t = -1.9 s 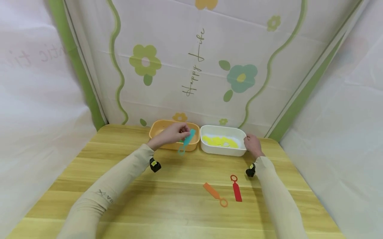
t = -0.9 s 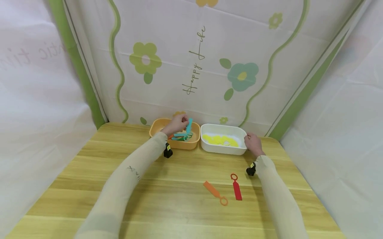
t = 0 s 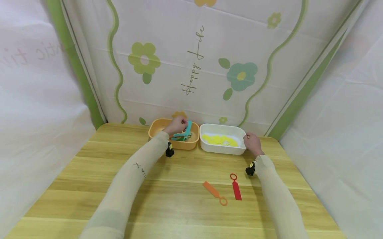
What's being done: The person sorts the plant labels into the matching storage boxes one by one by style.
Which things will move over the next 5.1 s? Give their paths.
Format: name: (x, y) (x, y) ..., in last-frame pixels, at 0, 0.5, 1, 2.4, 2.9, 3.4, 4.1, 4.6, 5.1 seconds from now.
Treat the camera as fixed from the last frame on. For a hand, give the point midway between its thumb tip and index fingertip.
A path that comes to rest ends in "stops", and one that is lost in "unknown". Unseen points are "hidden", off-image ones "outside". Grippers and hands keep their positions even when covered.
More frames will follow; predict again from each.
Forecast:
light blue plant label: (188, 129) (188, 138) stops
orange plant label: (214, 193) (214, 193) (214, 193) (214, 193) (214, 193) (215, 193) (215, 193) (216, 192) (212, 182)
left hand: (187, 125) (186, 123) (189, 127) (211, 166) (214, 185) (212, 192) (211, 192) (210, 191) (207, 183)

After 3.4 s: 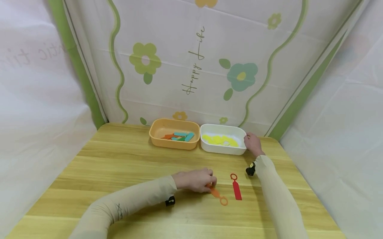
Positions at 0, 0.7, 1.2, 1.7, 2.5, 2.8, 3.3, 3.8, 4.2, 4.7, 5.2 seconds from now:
orange plant label: (215, 193) (216, 192) (216, 191) (212, 182) (197, 154) (190, 144) (178, 133) (169, 126) (167, 124) (166, 135) (166, 135)
left hand: (213, 192) (211, 192) (211, 191) (208, 182) (192, 155) (184, 146) (173, 135) (164, 130) (160, 129) (159, 128) (164, 128)

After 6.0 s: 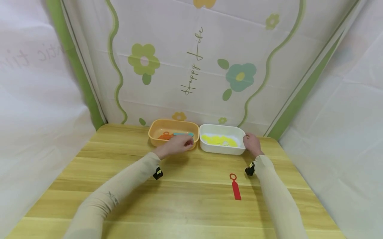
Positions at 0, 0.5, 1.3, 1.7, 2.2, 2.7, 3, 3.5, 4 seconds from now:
red plant label: (235, 188) (235, 188) (235, 188) (236, 189) (237, 190) (237, 190) (237, 190) (234, 186) (227, 170)
left hand: (192, 146) (211, 166) (232, 187) (237, 191) (239, 194) (237, 194) (238, 193) (235, 190) (227, 174)

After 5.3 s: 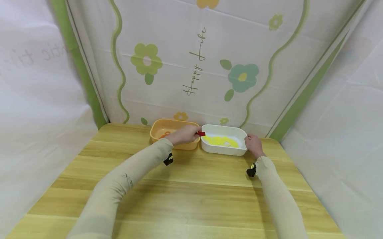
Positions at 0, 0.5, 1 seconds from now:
red plant label: (199, 133) (188, 127) hidden
left hand: (199, 136) (190, 129) unknown

